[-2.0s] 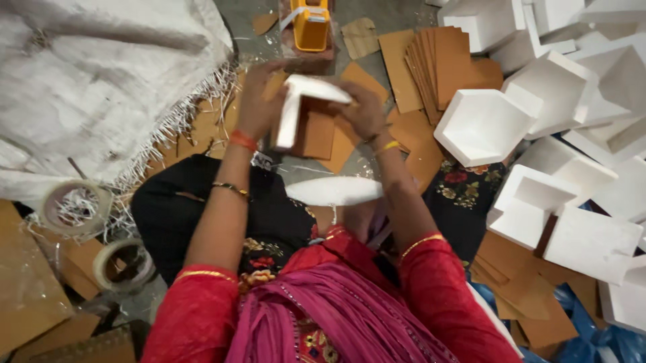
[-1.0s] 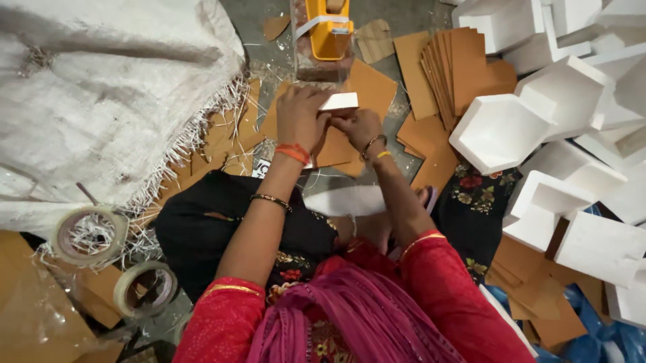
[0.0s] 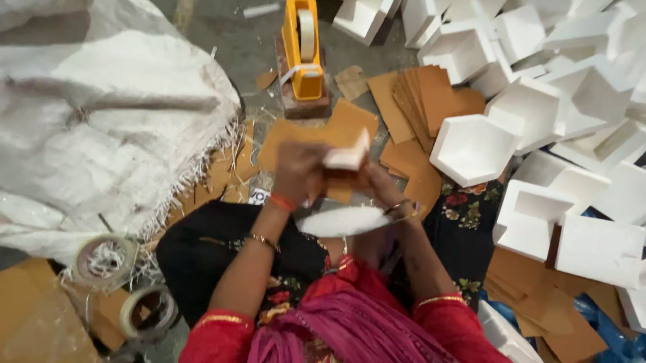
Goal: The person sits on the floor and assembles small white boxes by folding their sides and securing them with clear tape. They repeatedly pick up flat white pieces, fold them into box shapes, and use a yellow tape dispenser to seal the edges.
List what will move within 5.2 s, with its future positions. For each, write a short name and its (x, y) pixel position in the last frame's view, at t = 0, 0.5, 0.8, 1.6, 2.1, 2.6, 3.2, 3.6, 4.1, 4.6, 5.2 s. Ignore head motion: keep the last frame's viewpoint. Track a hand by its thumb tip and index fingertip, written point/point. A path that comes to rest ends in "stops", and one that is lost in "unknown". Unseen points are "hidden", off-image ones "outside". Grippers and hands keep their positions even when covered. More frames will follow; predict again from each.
white foam corner with brown cardboard lining: (341, 163) (302, 157) (306, 154) (309, 154) (329, 180) (320, 175) (321, 161) (317, 162) (316, 158) (328, 158) (388, 251)
left hand: (321, 162)/(329, 149) (309, 148)/(303, 134) (311, 149)/(304, 131) (316, 146)/(315, 128) (330, 192)/(341, 181) (313, 160)/(296, 131) (300, 144)/(292, 133) (301, 141)/(293, 130) (311, 146)/(295, 129) (329, 165)/(317, 139) (338, 238)/(358, 200)
right hand: (364, 168)/(358, 163) (321, 103)/(315, 96) (316, 68)/(316, 73) (319, 113)/(309, 107) (345, 162)/(339, 157) (354, 163)/(351, 155) (316, 63)/(315, 63) (318, 96)/(326, 105) (317, 127)/(326, 121) (349, 108)/(340, 109) (385, 161)/(385, 139)

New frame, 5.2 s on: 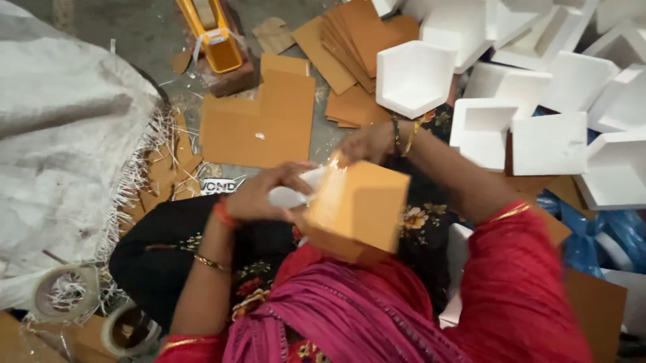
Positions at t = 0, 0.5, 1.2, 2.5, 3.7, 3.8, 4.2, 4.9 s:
white foam corner piece: (415, 79) (415, 79) (273, 126) (262, 134) (266, 122) (267, 121) (257, 145) (229, 115)
orange-brown L-shaped cardboard sheet: (368, 32) (368, 32) (368, 32) (361, 58) (271, 137) (272, 135) (258, 167) (233, 140)
tan L-shaped cardboard sheet: (264, 123) (264, 123) (264, 123) (264, 123) (264, 123) (264, 123) (281, 100) (224, 97)
left hand: (295, 209)/(305, 165) (232, 144)/(224, 139) (221, 149)/(193, 125) (243, 135)/(231, 104) (261, 128)/(239, 106) (260, 132)/(242, 104) (234, 158)/(228, 121) (215, 135)/(198, 102)
right hand: (331, 113)/(327, 89) (444, 24)/outside (299, 117)/(286, 93) (362, 113)/(355, 76) (282, 198)/(271, 158) (276, 192)/(269, 151) (331, 102)/(319, 107) (256, 81)/(249, 94)

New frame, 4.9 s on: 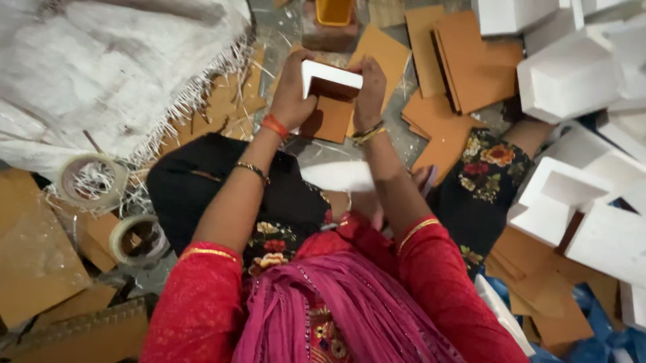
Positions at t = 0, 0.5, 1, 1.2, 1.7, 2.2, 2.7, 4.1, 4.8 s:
white foam corner piece: (329, 83) (317, 62) (316, 61) (317, 55) (319, 56) (317, 60) (347, 114) (320, 67) (351, 99)
orange-brown L-shaped cardboard sheet: (328, 111) (310, 85) (313, 82) (313, 77) (313, 81) (314, 85) (333, 122) (312, 91) (330, 113)
tan L-shaped cardboard sheet: (338, 65) hidden hidden hidden hidden hidden (350, 90) hidden (335, 69)
left hand: (308, 96)/(309, 57) (296, 82)/(304, 41) (300, 80)/(305, 41) (300, 72)/(303, 34) (300, 75)/(307, 35) (297, 76)/(305, 40) (322, 106)/(344, 92) (312, 74)/(321, 46) (329, 91)/(352, 83)
right hand: (371, 59)/(356, 68) (358, 46)/(356, 60) (345, 78)/(342, 87) (351, 75)/(348, 92) (333, 67)/(345, 74) (345, 22)/(347, 34) (369, 92)/(365, 84) (334, 88)/(342, 90) (359, 75)/(354, 69)

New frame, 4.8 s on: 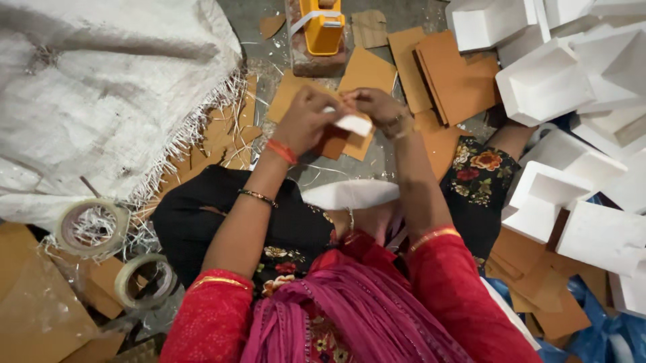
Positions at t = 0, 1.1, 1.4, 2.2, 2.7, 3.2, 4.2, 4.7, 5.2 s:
white foam corner piece: (345, 123) (311, 100) (315, 102) (315, 100) (316, 101) (319, 94) (324, 104) stops
orange-brown L-shaped cardboard sheet: (333, 141) (307, 131) (311, 133) (311, 133) (311, 134) (319, 125) (317, 134) stops
left hand: (326, 118)/(347, 110) (312, 108)/(313, 85) (314, 109)/(315, 85) (317, 109)/(317, 84) (316, 111)/(316, 86) (314, 102)/(318, 79) (312, 107)/(320, 86) stops
right hand: (350, 100)/(344, 94) (357, 21)/(355, 28) (384, 65)/(373, 81) (354, 13)/(356, 36) outside/(350, 7) (334, 121)/(336, 129) (329, 114)/(338, 80) (343, 114)/(333, 121) (337, 108)/(326, 112)

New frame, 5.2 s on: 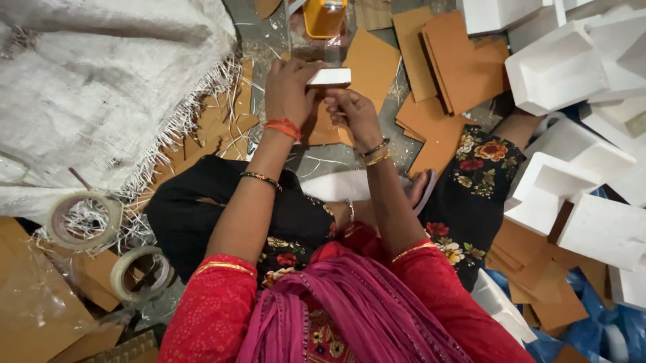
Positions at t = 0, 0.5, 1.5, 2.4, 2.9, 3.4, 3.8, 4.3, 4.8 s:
white foam corner piece: (327, 82) (326, 73) (329, 73) (331, 74) (372, 127) (342, 109) (331, 97) (338, 92) (372, 102)
orange-brown L-shaped cardboard sheet: (321, 117) (323, 109) (322, 108) (324, 108) (362, 153) hidden hidden hidden hidden
tan L-shaped cardboard sheet: hidden hidden hidden hidden (375, 103) (356, 116) (342, 104) (353, 100) (384, 120)
left hand: (312, 90)/(321, 64) (314, 85)/(319, 56) (314, 80)/(323, 54) (317, 80)/(326, 57) (348, 127)/(354, 106) (342, 100)/(328, 72) (327, 79)/(321, 61) (340, 75)/(324, 52) (375, 133)/(373, 92)
right hand: (341, 91)/(330, 95) (346, 99)/(339, 103) (328, 71)/(337, 58) (334, 29)/(341, 27) (397, 99)/(378, 86) (376, 42)/(376, 41) (352, 50)/(351, 54) (358, 43)/(352, 33) (396, 90)/(394, 61)

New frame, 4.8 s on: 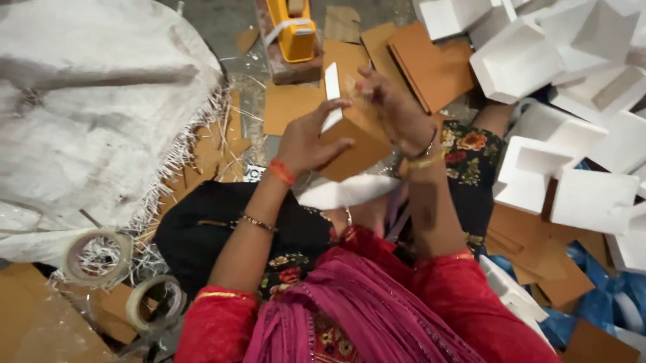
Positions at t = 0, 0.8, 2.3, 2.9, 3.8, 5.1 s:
white foam corner piece: (517, 61) (517, 61) (325, 135) (331, 136) (316, 112) (316, 108)
orange-brown L-shaped cardboard sheet: (432, 69) (432, 69) (433, 64) (436, 79) (353, 137) (315, 128)
tan L-shaped cardboard sheet: (303, 101) (324, 91) (330, 89) stops
left hand: (350, 144)/(343, 106) (281, 108)/(276, 106) (304, 131)/(299, 92) (304, 130)/(299, 91) (308, 123)/(301, 89) (309, 112)/(294, 80)
right hand: (365, 103)/(362, 77) (529, 55)/(551, 36) (392, 89)/(400, 65) (407, 120)/(430, 81) (355, 173)/(328, 151) (314, 183)/(306, 134)

